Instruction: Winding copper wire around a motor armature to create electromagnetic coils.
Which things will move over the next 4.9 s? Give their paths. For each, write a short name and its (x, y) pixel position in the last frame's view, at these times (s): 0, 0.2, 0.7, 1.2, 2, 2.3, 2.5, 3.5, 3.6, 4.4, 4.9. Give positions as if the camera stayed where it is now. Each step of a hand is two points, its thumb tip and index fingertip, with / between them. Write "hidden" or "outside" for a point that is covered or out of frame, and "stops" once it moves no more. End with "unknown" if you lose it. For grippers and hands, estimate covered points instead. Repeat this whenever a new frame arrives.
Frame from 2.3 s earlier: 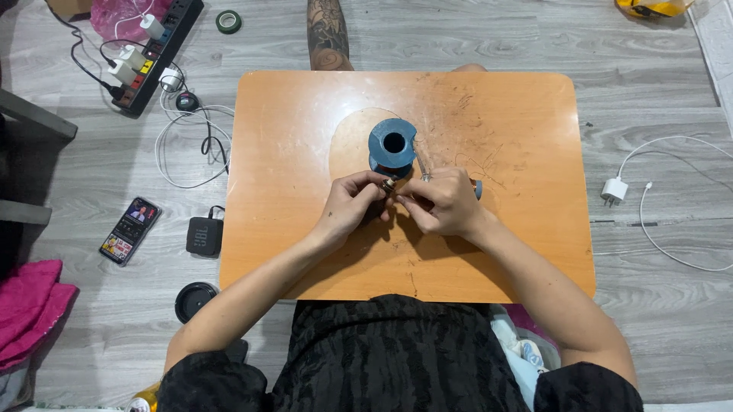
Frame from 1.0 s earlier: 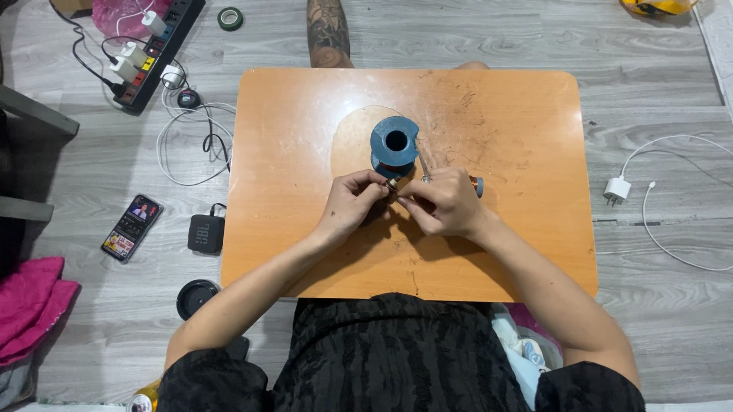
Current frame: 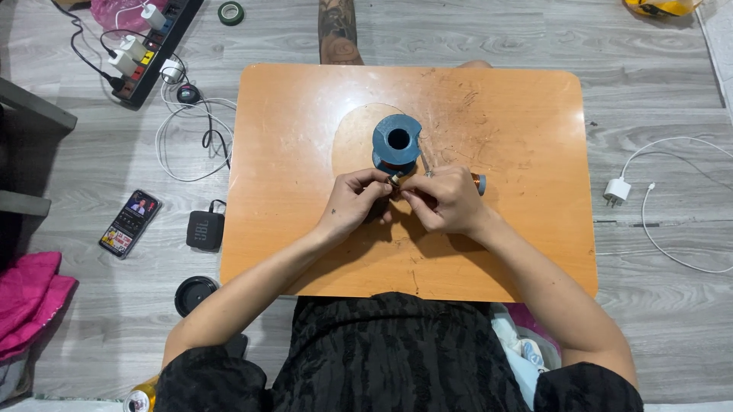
left hand: (389, 186)/(396, 187) (388, 184)/(396, 181) (391, 178)/(395, 177) (391, 180)/(393, 184) (395, 179)/(402, 183) (394, 183)/(402, 186) (391, 180)/(401, 185) (380, 171)/(390, 182) (383, 167)/(395, 184) (391, 176)/(391, 184) (369, 160)/(405, 173)
right hand: (406, 191)/(405, 195) (407, 186)/(404, 191) (406, 183)/(390, 163) stops

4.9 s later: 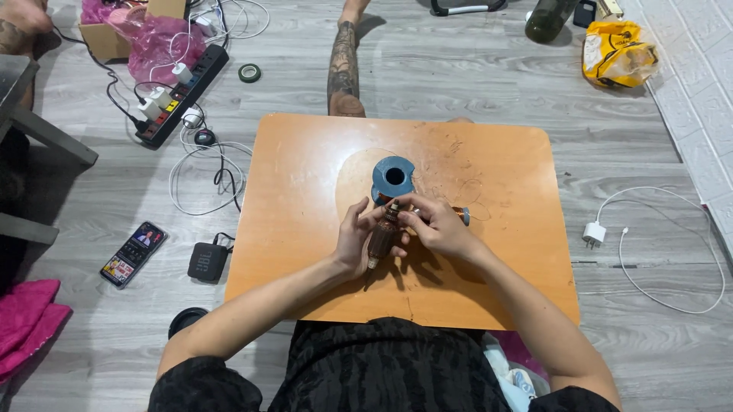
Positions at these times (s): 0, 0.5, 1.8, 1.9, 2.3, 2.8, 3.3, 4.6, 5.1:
left hand: (367, 196)/(399, 209) (385, 215)/(390, 216) (392, 211)/(396, 215) stops

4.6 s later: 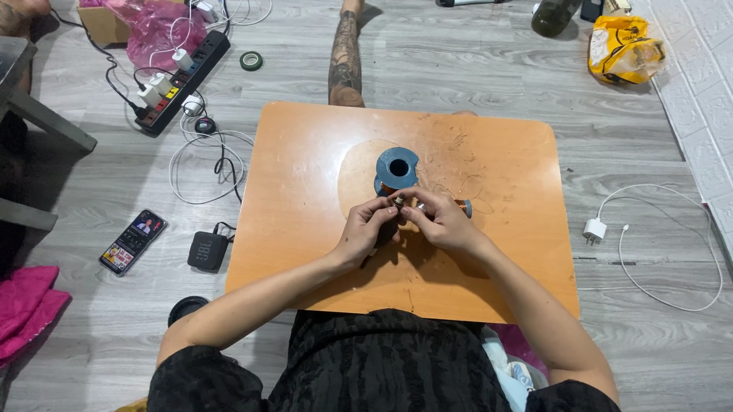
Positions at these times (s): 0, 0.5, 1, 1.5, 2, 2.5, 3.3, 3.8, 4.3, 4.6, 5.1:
left hand: (395, 206)/(401, 214) (394, 201)/(397, 215) (389, 200)/(402, 205) (382, 195)/(397, 204) (382, 196)/(399, 204) (388, 202)/(399, 206) stops
right hand: (404, 208)/(389, 197) (404, 209)/(389, 200) (405, 209)/(386, 193) (405, 213)/(382, 192) (407, 210)/(385, 192) (406, 210)/(385, 195) (404, 209)/(392, 197) (404, 215)/(387, 197) (402, 215)/(401, 213) (406, 216)/(401, 185) (401, 211)/(387, 189)

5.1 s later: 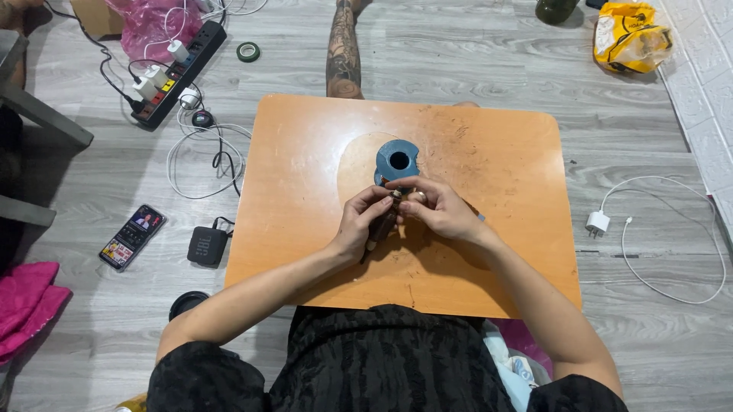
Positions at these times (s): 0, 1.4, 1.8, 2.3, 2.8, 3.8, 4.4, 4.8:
left hand: (388, 198)/(396, 196) (386, 198)/(391, 200) (387, 196)/(398, 207) (385, 196)/(394, 212) (385, 199)/(396, 216) (384, 200)/(400, 208) (387, 204)/(399, 216) (383, 207)/(402, 206)

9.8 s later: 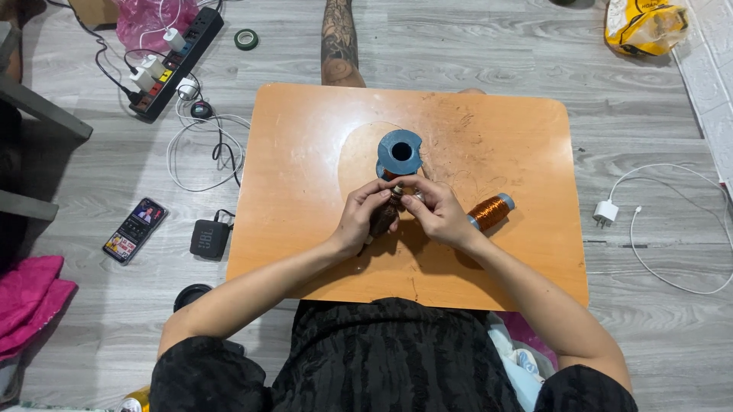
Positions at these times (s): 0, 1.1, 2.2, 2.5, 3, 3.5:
left hand: (387, 192)/(400, 189) (396, 194)/(401, 201) (396, 193)/(404, 197) (390, 189)/(399, 201) (380, 185)/(396, 203) (389, 192)/(398, 210)

